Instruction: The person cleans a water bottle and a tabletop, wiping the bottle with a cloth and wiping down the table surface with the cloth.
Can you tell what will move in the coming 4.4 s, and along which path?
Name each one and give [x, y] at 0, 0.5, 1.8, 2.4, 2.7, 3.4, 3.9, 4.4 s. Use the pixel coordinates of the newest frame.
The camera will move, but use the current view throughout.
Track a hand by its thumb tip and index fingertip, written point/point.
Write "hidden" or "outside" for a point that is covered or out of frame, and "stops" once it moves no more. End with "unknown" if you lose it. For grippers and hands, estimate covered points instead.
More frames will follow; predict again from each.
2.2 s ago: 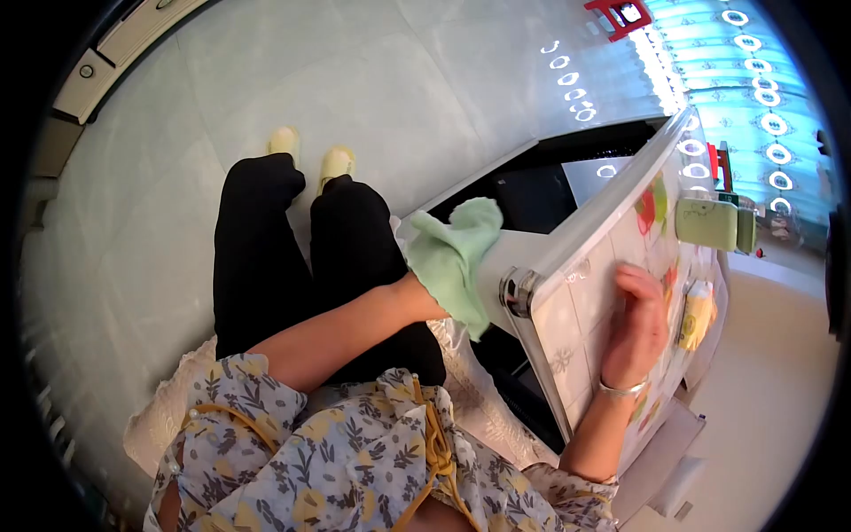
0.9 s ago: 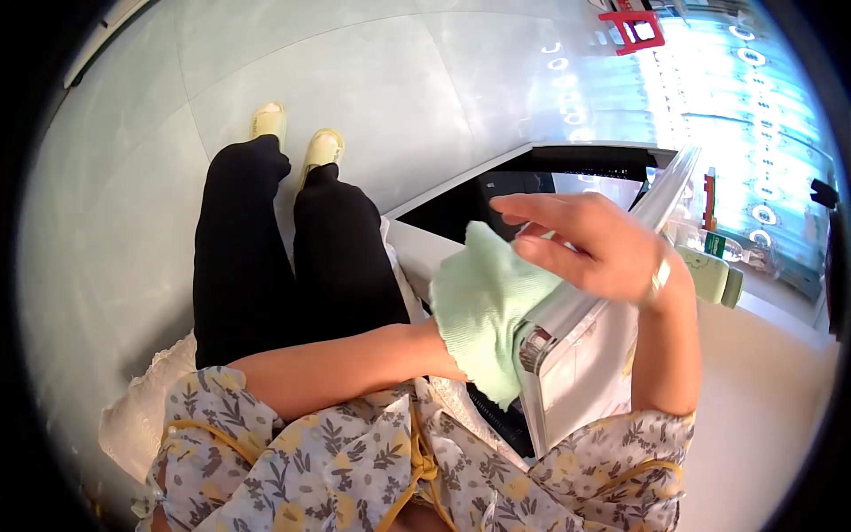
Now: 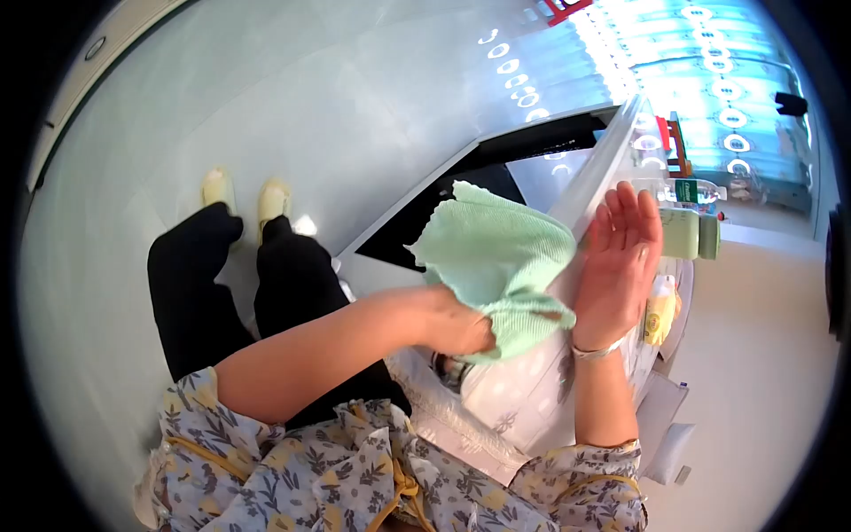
light green cloth: [499, 263] [576, 169] [442, 351] [419, 416] [409, 446] [503, 472] [530, 458] [555, 462]
left hand: [459, 350]/[488, 341] [572, 209]/[579, 210] [436, 393]/[459, 379] [462, 462]/[460, 435] [443, 476]/[464, 446] outside/[498, 501] [509, 467]/[546, 462] [543, 473]/[565, 469]
right hand: [647, 249]/[641, 191] [659, 247]/[647, 200] [596, 229]/[582, 199] [456, 435]/[433, 414] [462, 440]/[441, 422] [504, 456]/[504, 439] [523, 469]/[532, 451] [540, 470]/[551, 460]

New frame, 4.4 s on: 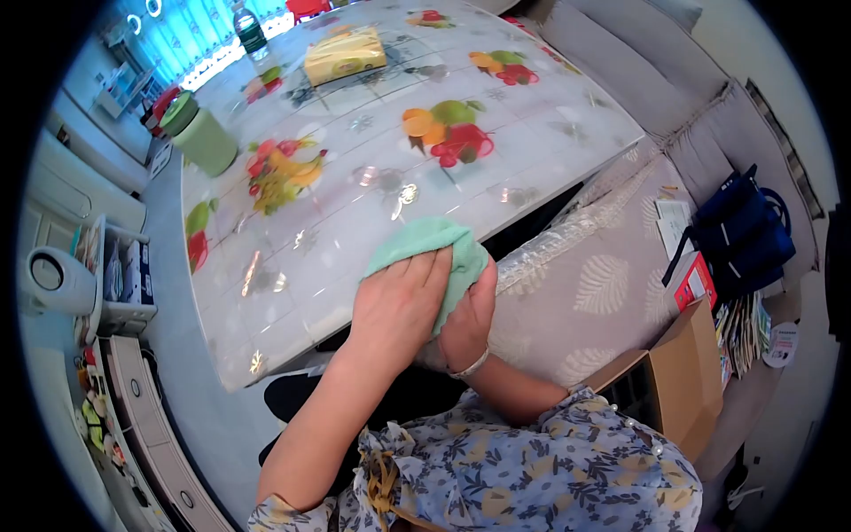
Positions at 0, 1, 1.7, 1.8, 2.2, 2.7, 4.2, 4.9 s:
light green cloth: [436, 253] [584, 188] [251, 275] [222, 256] [179, 212] [176, 252] [217, 299] [485, 73]
left hand: [431, 286]/[446, 242] [362, 278]/[346, 234] [225, 317]/[184, 284] [232, 317]/[185, 282] [242, 316]/[206, 286] [235, 312]/[214, 292] [216, 309]/[212, 283] [252, 312]/[229, 284]
right hand: [451, 275]/[463, 243] [586, 172]/[580, 165] [281, 312]/[247, 301] [255, 302]/[226, 291] [176, 228]/[168, 216] [193, 274]/[177, 261] [259, 363]/[234, 339] [472, 100]/[477, 87]

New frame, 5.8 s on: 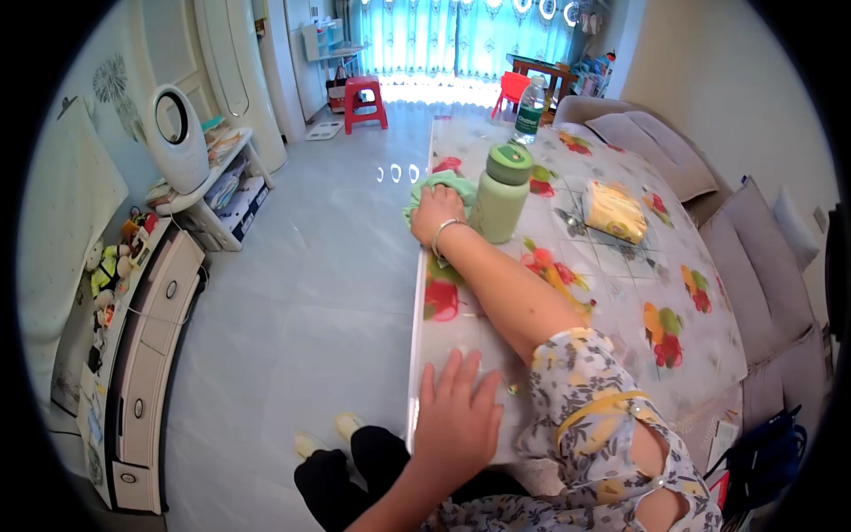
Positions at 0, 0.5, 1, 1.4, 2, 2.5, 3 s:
light green cloth: [441, 196] [442, 178] [416, 310] [404, 346] [442, 346] [439, 355] [439, 335]
left hand: [497, 411]/[493, 373] [488, 403]/[484, 367] [415, 401]/[402, 360] [422, 389]/[421, 351] [415, 410]/[437, 348] [402, 390]/[442, 340] [399, 331]/[439, 322]
right hand: [414, 211]/[426, 191] [418, 200]/[429, 180] [412, 365]/[400, 332] [413, 413]/[395, 393] [417, 413]/[412, 385] [420, 405]/[407, 387] [401, 375]/[398, 364]

